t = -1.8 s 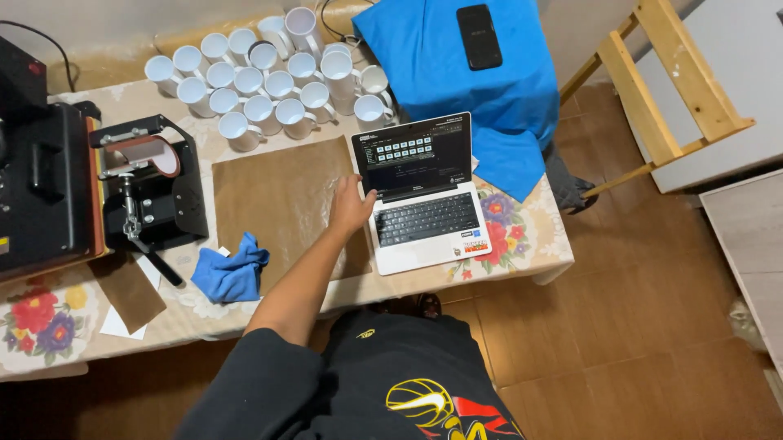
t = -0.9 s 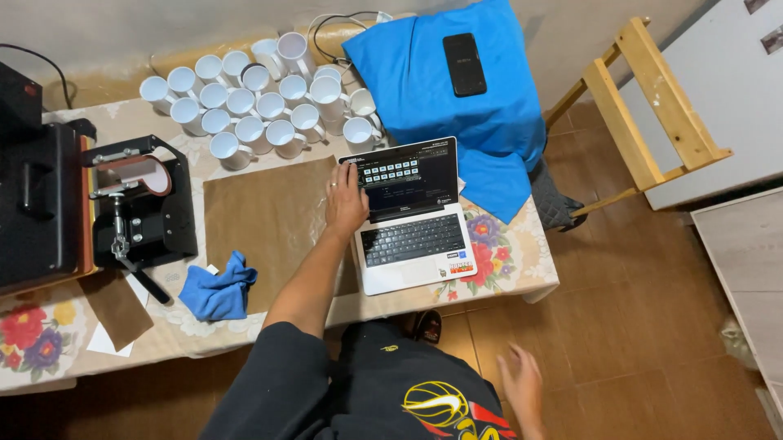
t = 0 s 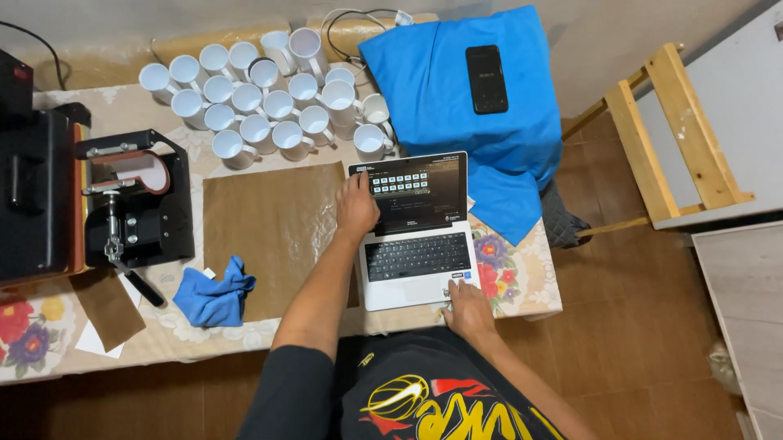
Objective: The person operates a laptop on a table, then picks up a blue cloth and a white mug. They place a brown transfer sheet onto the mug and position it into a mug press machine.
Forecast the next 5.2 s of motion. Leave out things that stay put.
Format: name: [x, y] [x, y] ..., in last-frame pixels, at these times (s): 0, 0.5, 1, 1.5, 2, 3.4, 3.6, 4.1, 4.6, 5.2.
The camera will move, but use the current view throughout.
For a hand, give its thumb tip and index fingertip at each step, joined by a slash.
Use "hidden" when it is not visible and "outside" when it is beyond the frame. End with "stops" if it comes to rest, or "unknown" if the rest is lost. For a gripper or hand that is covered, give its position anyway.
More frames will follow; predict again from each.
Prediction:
left hand: [369, 201]/[364, 173] [384, 300]/[374, 270] [390, 295]/[380, 270] [402, 294]/[391, 273] [404, 291]/[393, 271] [397, 295]/[385, 272] [398, 295]/[386, 272] [410, 290]/[398, 269] stops
right hand: [443, 309]/[449, 280] [421, 307]/[408, 294] [422, 307]/[409, 290] [424, 307]/[412, 291] [422, 307]/[411, 294] [417, 307]/[404, 293] [417, 308]/[404, 294] [422, 308]/[412, 294] [421, 306]/[412, 292] [423, 305]/[418, 281]

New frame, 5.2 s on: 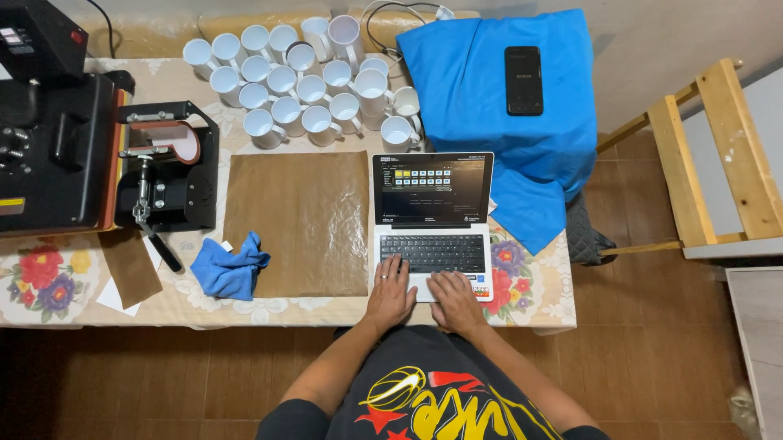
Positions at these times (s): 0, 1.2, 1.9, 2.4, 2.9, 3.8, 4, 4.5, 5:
right hand: [428, 302]/[426, 277] [448, 275]/[467, 250] [429, 309]/[420, 293] [424, 317]/[417, 294] [421, 324]/[416, 291] [434, 303]/[422, 290] [434, 303]/[422, 289] [439, 304]/[427, 282] [440, 302]/[435, 276]

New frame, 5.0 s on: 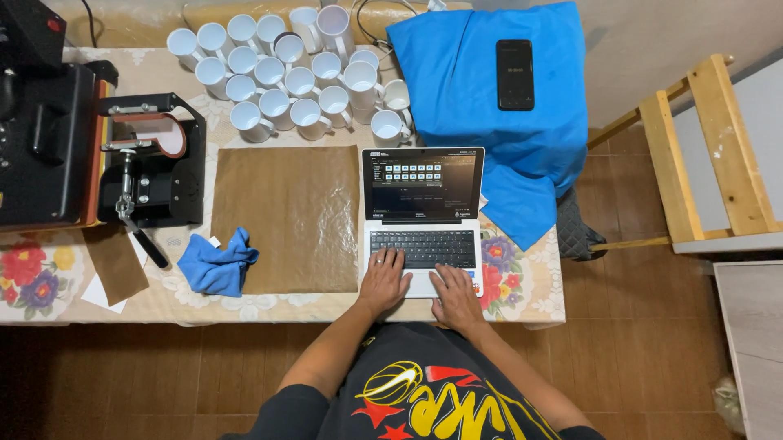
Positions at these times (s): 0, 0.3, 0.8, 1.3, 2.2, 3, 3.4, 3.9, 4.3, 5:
right hand: [433, 298]/[428, 272] [430, 294]/[448, 256] [437, 280]/[455, 251] [439, 278]/[458, 251] [438, 282]/[454, 254] [443, 284]/[457, 262] [444, 284]/[457, 264] [445, 284]/[459, 265] [443, 277]/[463, 251] [428, 303]/[437, 272]

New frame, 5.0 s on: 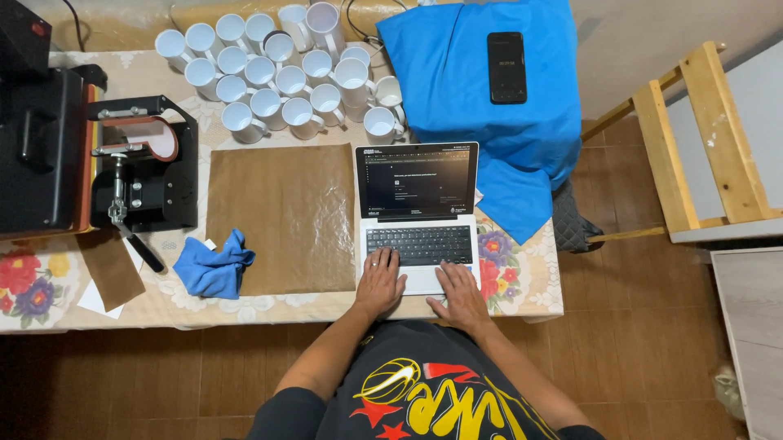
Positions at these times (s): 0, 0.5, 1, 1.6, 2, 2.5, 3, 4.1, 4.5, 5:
right hand: [425, 299]/[433, 268] [427, 292]/[421, 279] [423, 293]/[433, 260] [417, 292]/[429, 254] [417, 286]/[430, 254] [417, 281]/[429, 255] [418, 280]/[429, 255] [416, 270]/[429, 244] [408, 272]/[424, 243] [412, 277]/[425, 249]

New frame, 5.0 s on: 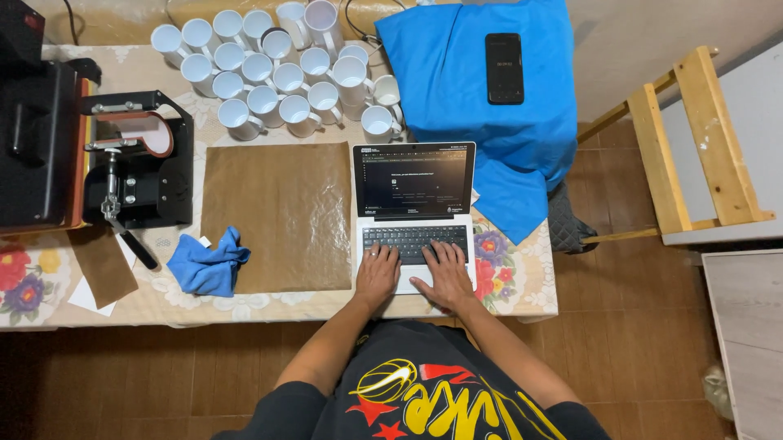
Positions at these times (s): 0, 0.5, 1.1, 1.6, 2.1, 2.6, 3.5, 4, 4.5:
right hand: [409, 278]/[422, 250] [404, 277]/[413, 249] [405, 274]/[414, 248] [410, 278]/[423, 251] [403, 282]/[411, 250] [425, 261]/[446, 240] [407, 279]/[418, 254] stops

